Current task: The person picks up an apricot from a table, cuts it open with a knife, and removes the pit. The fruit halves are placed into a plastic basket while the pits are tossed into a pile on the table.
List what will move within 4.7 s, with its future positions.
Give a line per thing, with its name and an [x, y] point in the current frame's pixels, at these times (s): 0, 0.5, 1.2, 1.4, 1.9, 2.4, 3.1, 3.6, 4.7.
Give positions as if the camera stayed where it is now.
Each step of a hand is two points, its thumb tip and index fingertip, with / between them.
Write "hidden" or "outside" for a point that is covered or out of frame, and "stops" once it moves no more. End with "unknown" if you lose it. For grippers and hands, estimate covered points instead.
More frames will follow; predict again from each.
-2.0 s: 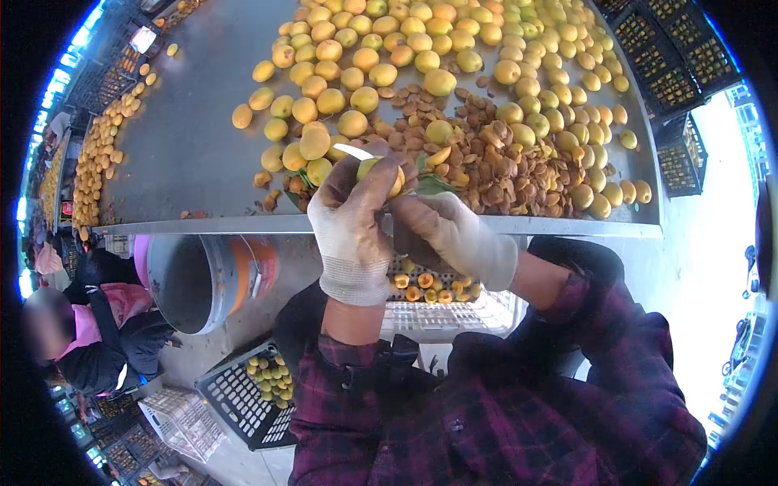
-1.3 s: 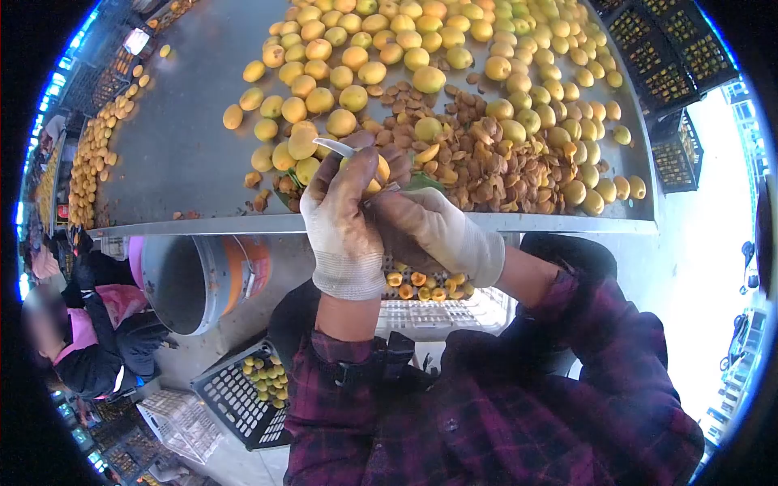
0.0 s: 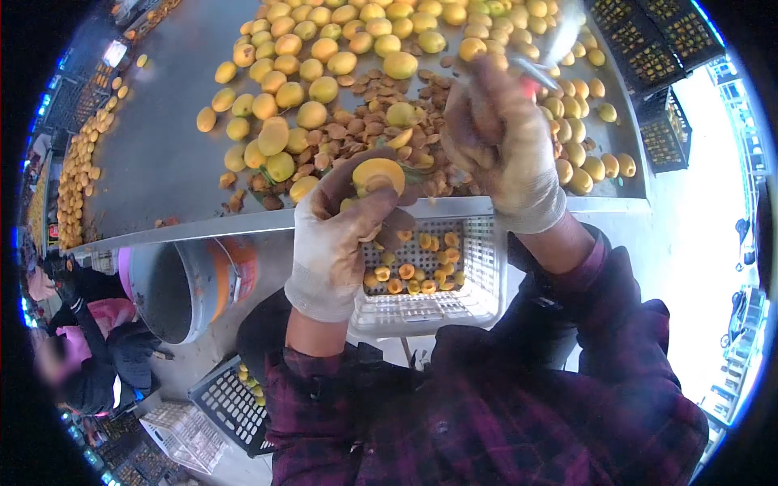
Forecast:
curved knife with red handle: [537, 73] [548, 107] [482, 84] [481, 89] [401, 126] [401, 112] [449, 76] [391, 94] [416, 82]
yellow-green apricot: [378, 179] [415, 178] [419, 193] [421, 190] [390, 172] [386, 168] [432, 237] hidden hidden
yellow apricot: [400, 115] [400, 115] [400, 115] [400, 115] [400, 115] [400, 115] [400, 115] hidden [344, 151]
left hand: [395, 193]/[389, 155] [441, 195]/[432, 169] [435, 203]/[421, 172] [436, 197]/[421, 171] [406, 184]/[392, 152] [405, 179]/[388, 143] [451, 255]/[437, 217] [398, 233]/[394, 193] [308, 141]/[338, 100]
right hand: [495, 64]/[486, 123] [498, 66]/[477, 142] [443, 84]/[440, 96] [452, 80]/[443, 96] [405, 170]/[427, 143] [408, 168]/[409, 141] [435, 94]/[447, 84] [386, 111]/[409, 93] [409, 101]/[403, 122]

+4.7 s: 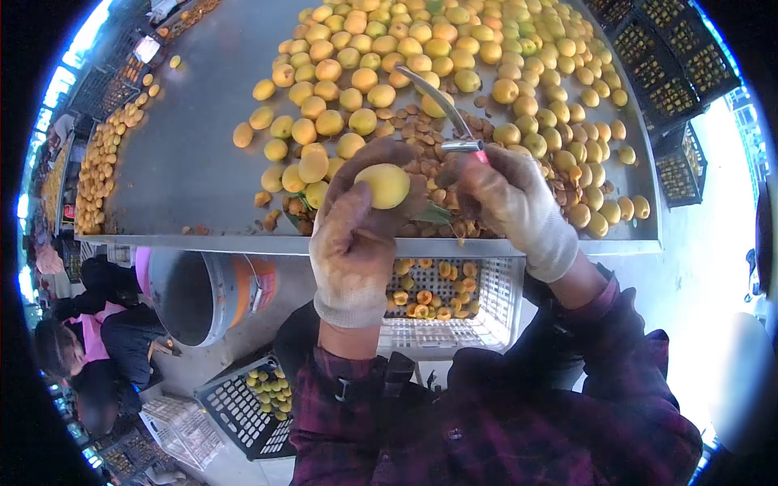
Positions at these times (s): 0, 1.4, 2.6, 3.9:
curved knife with red handle: [463, 142] [448, 216] [408, 206] [411, 203]
yellow apricot: [382, 186] [369, 196] [371, 181] [368, 183]
left hand: [364, 190]/[389, 149] [376, 223]/[339, 155] [377, 184]/[369, 179] [386, 181]/[379, 175]
right hand: [459, 164]/[447, 175] [458, 227]/[452, 223] [401, 228]/[398, 234] [406, 228]/[414, 234]

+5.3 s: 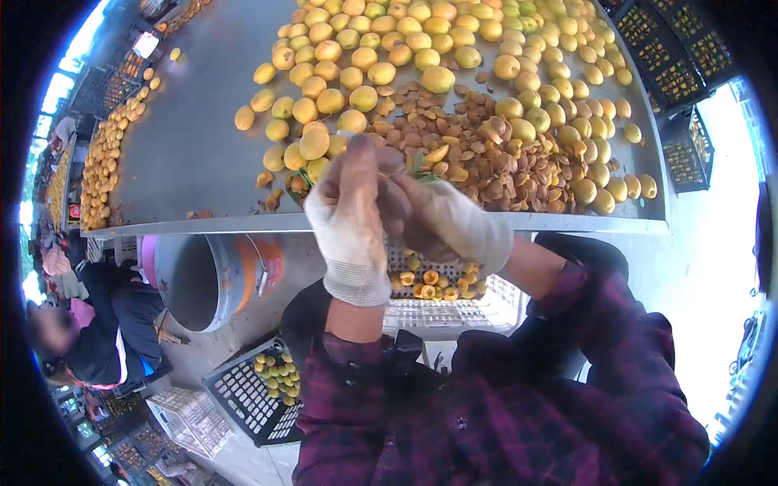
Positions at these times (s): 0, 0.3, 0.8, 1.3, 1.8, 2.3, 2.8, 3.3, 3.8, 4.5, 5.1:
curved knife with red handle: hidden [431, 121] [431, 121] [451, 106] [467, 108] [466, 107] [454, 173] [439, 175] [404, 177] [351, 152] [378, 186]
yellow apricot: hidden [372, 193] [379, 188] [417, 148] [407, 146] [387, 145] [375, 138] [381, 142] [367, 151] [357, 166] [350, 179]
left hand: [374, 146]/[401, 168] [318, 166]/[313, 155] [387, 204]/[365, 184] [420, 185]/[399, 128] [410, 178]/[388, 122] [382, 166]/[382, 123] [358, 157]/[372, 117] [359, 156]/[378, 123] [339, 143]/[382, 133] [340, 151]/[369, 138] [356, 191]/[373, 138]
right hand: [403, 174]/[395, 226] [443, 126]/[427, 177] [427, 134]/[426, 167] [423, 165]/[417, 141] [424, 170]/[413, 132] [479, 121]/[448, 141] [458, 185]/[457, 206] [440, 191]/[438, 199] [387, 198]/[387, 208] [377, 190]/[381, 235] [382, 208]/[397, 239]

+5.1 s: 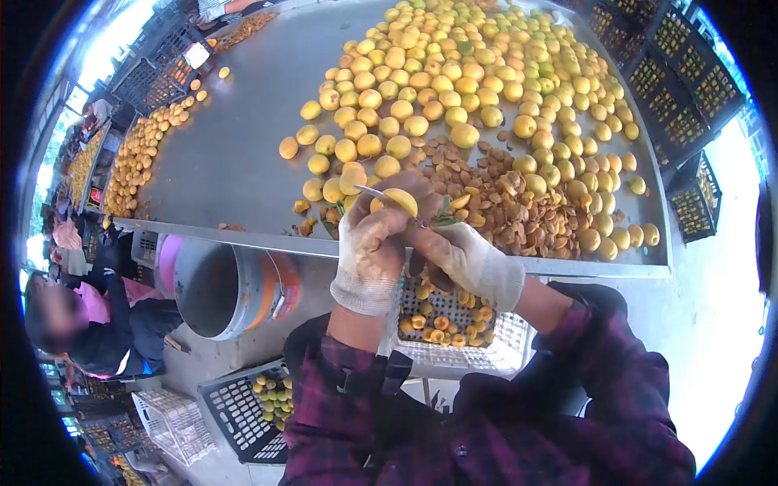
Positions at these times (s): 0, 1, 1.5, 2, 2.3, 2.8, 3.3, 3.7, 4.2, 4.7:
curved knife with red handle: [411, 219] [476, 232] [457, 186] [579, 164] [553, 180] [525, 175] [507, 253] [542, 178] [426, 218] [457, 190]
yellow apricot: [395, 204] [391, 215] [443, 223] [440, 217] [428, 214] [418, 220] [423, 216] [424, 219] [421, 212] [433, 219]
left hand: [395, 218]/[411, 178] [393, 224]/[416, 169] [457, 224]/[447, 180] [400, 181]/[456, 186] [418, 192]/[426, 180] [390, 179]/[421, 185] [406, 191]/[443, 192] [404, 188]/[427, 203] [405, 186]/[420, 183] [422, 184]/[434, 188]
right hand: [414, 235]/[420, 268] [471, 261]/[466, 270] [453, 242]/[451, 214] [571, 133]/[492, 157] [495, 163]/[472, 176] [466, 184]/[452, 186] [437, 239]/[445, 230] [481, 159]/[455, 172] [446, 225]/[449, 198] [456, 202]/[467, 185]

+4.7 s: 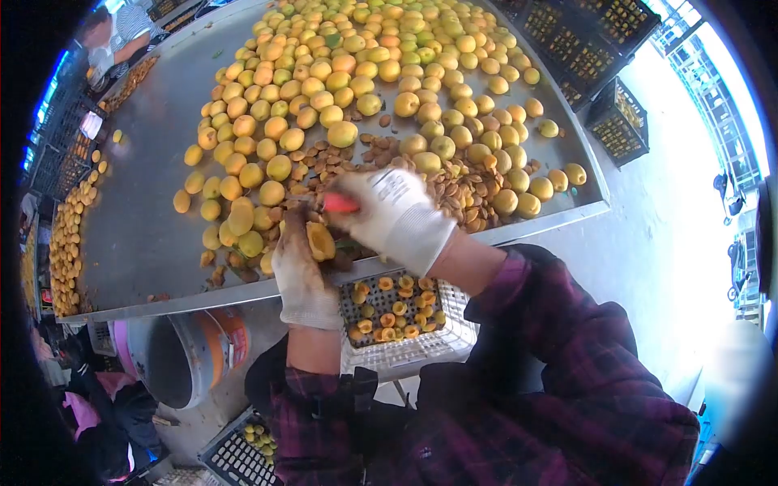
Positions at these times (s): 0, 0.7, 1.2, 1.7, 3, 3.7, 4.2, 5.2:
curved knife with red handle: [333, 202] [392, 111] [311, 179] [323, 180] [333, 172] [336, 167] [348, 227] [317, 237]
yellow apricot with green tinge: [413, 146] [395, 138] [302, 215] [286, 233] [304, 233] [271, 225] [273, 229] [281, 224]
left hand: [294, 208]/[312, 205] [413, 286]/[414, 267] [327, 227]/[301, 188] [314, 244]/[285, 208] [332, 243]/[293, 199] [293, 234]/[267, 194] [295, 241]/[266, 197] [269, 219]/[275, 207]
right hand: [334, 215]/[343, 192] [391, 127]/[407, 127] [322, 185]/[314, 219] [318, 231]/[321, 208] [321, 207]/[319, 189] [353, 166]/[347, 171] [361, 242]/[359, 219] [313, 256]/[317, 255]

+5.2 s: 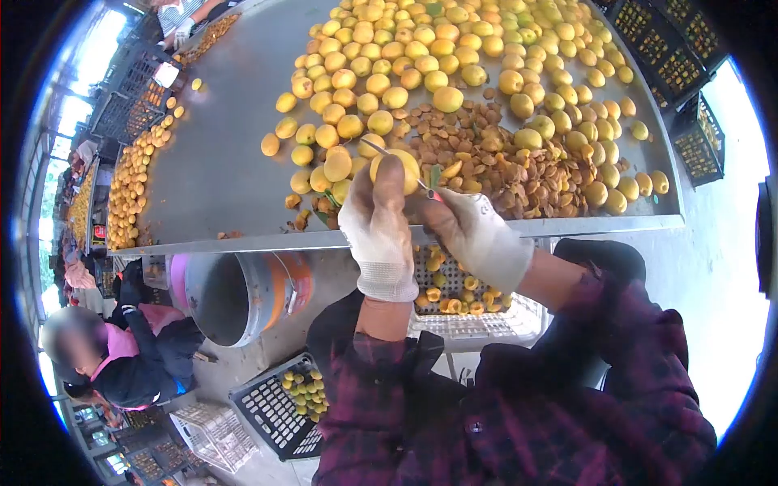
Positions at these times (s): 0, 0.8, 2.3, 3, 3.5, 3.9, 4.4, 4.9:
curved knife with red handle: [427, 191] [420, 193] [425, 200] [438, 212] [430, 203] [428, 206] [420, 219] [441, 147]
yellow apricot with green tinge: [396, 171] [388, 180] [386, 191] [395, 203] [384, 194] [388, 196] [387, 208] hidden
left hand: [387, 164]/[387, 155] [400, 165]/[401, 171] [366, 184]/[393, 181] [379, 200]/[410, 200] [383, 182]/[381, 166] [351, 172]/[388, 182] [355, 181]/[381, 194] [360, 184]/[361, 171]
right hand: [423, 209]/[422, 210] [423, 216]/[428, 219] [431, 222]/[442, 200] [439, 238]/[418, 162] [430, 226]/[411, 183] [425, 225]/[432, 220] [419, 233]/[415, 254] [449, 152]/[442, 200]

